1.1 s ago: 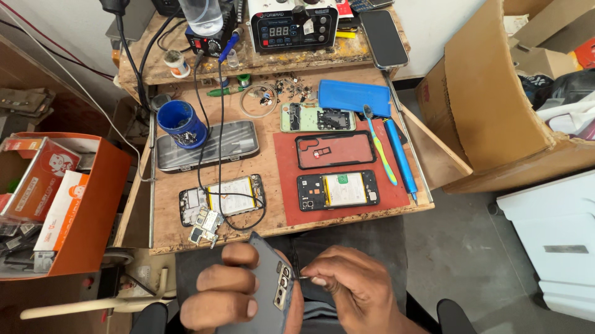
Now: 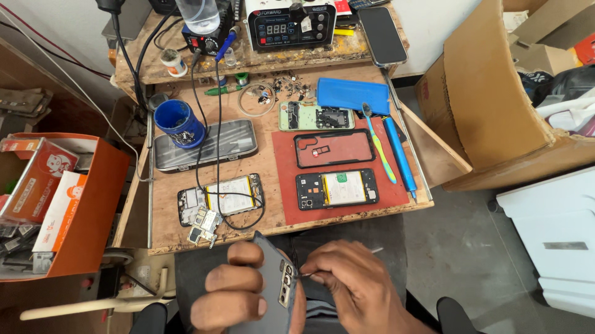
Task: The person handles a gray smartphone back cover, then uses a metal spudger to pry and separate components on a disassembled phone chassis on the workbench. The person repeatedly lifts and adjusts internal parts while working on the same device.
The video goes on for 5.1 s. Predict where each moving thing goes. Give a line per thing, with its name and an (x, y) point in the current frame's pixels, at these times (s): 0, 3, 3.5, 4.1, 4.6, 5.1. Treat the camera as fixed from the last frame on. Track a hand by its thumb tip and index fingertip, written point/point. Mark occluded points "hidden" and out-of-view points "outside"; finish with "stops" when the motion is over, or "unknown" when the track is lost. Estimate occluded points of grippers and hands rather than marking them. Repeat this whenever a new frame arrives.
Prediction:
gray smartphone back cover: (270, 292) (256, 295) (274, 299) (290, 294) (289, 291) (284, 294)
left hand: (305, 275)/(250, 298) (242, 321)/(236, 306) (306, 290)/(261, 317) (310, 306)/(278, 322) (309, 306)/(276, 310) (303, 314)/(272, 306)
right hand: (325, 274)/(311, 269) (316, 278)/(303, 272) (317, 284)/(313, 275) (317, 288)/(319, 288) (316, 309)/(317, 312) (313, 295)/(319, 301)

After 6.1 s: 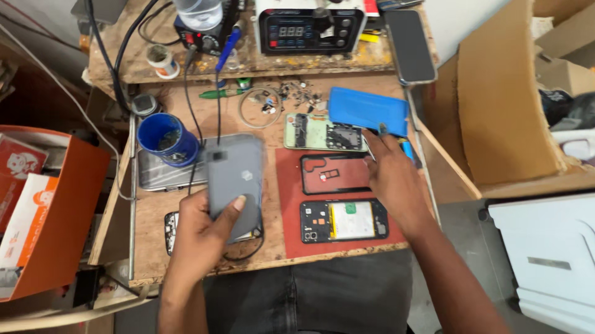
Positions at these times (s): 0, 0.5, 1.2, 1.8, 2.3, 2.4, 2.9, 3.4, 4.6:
gray smartphone back cover: (234, 188) (278, 203) (313, 162) stops
thin metal spudger: (370, 152) (353, 154) (375, 170) (385, 170) (342, 223) (338, 223) (333, 237) (328, 226) (327, 224)
left hand: (242, 201)/(248, 184) (249, 192)/(253, 190) (298, 204)/(291, 193) (313, 242)/(301, 202) (318, 287)/(319, 243) (314, 272)/(317, 241) (320, 270)/(321, 250) stops
right hand: (368, 162)/(368, 132) (301, 177)/(293, 163) (382, 162)/(385, 143) (396, 185)/(396, 179) (368, 240)/(351, 218) (369, 245)/(349, 219) (364, 275)/(343, 233) (350, 253)/(333, 222) (339, 242)/(327, 217)

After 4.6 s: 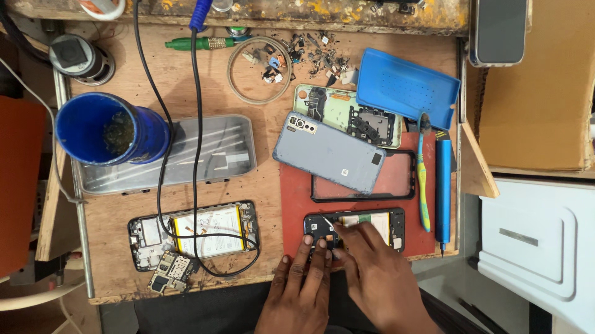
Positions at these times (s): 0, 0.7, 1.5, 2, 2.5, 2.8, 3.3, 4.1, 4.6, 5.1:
thin metal spudger: (335, 230) (336, 233) (333, 225) (331, 224) (330, 223) (334, 230) (334, 234) (322, 230) (323, 224) (326, 223)
right hand: (348, 254)/(336, 223) (350, 256)/(335, 224) (351, 243)/(337, 218) (348, 248)/(338, 218) (352, 251)/(339, 219) (344, 245)/(337, 223) (342, 247)/(334, 225) (332, 260)/(328, 228) (349, 256)/(328, 223) (356, 255)/(337, 222)

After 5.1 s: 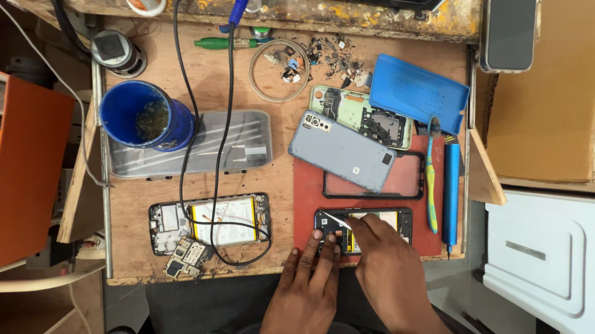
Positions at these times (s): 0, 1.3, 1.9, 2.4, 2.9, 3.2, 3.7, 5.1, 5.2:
right hand: (368, 252)/(350, 220) (348, 258)/(342, 226) (354, 241)/(342, 219) (349, 239)/(343, 226) (344, 247)/(340, 220) (343, 238)/(340, 221) (352, 236)/(337, 216) (355, 248)/(342, 221) (353, 252)/(342, 222)

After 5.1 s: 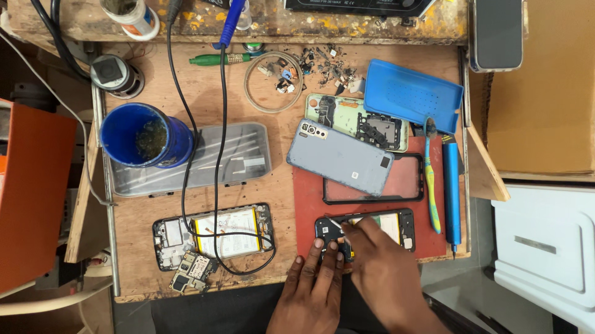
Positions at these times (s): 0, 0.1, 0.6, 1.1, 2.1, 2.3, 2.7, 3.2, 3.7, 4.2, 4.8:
thin metal spudger: (338, 225) (338, 226) (337, 227) (341, 226) (349, 219) (372, 216) (423, 209) (410, 220) (407, 215) (406, 219) (404, 224)
right hand: (360, 253)/(346, 227) (358, 257)/(345, 227) (352, 260)/(347, 230) (357, 254)/(351, 226) (353, 247)/(348, 225) (347, 248)/(339, 225) (364, 232)/(343, 216) (347, 240)/(337, 219) (345, 240)/(332, 220) (340, 229)/(327, 218) (336, 244)/(328, 226)

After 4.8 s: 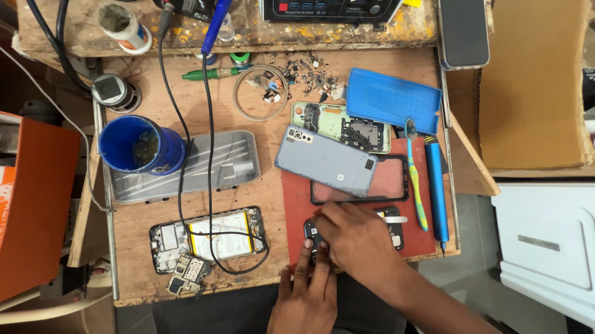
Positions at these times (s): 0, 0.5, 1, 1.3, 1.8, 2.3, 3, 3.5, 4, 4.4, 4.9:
thin metal spudger: (390, 220) (395, 247) (371, 240) (349, 289) (330, 316) (378, 281) (473, 270) (463, 278) (478, 251) (467, 231) (468, 259)
blue electric screwdriver: (437, 193) (437, 193) (437, 193) (437, 193) (437, 193) (437, 193) (437, 193) (437, 193) (471, 213) hidden hidden
left hand: (329, 281)/(324, 258) (329, 281)/(324, 264) (318, 300)/(322, 268) (300, 317)/(305, 306) (327, 325)/(327, 319) (321, 321)/(322, 293) (308, 280)/(310, 233) (311, 278)/(311, 234) (312, 277)/(311, 232) (311, 276)/(310, 235) (310, 277)/(314, 238)
right hand: (327, 242)/(318, 224) (332, 240)/(324, 218) (364, 239)/(357, 231) (353, 285)/(340, 284) (339, 309)/(336, 300) (405, 269)/(394, 264) (474, 275)/(472, 259) (457, 302)/(454, 281) (474, 266)/(477, 249) (466, 245)/(451, 251) (473, 271)/(469, 252)

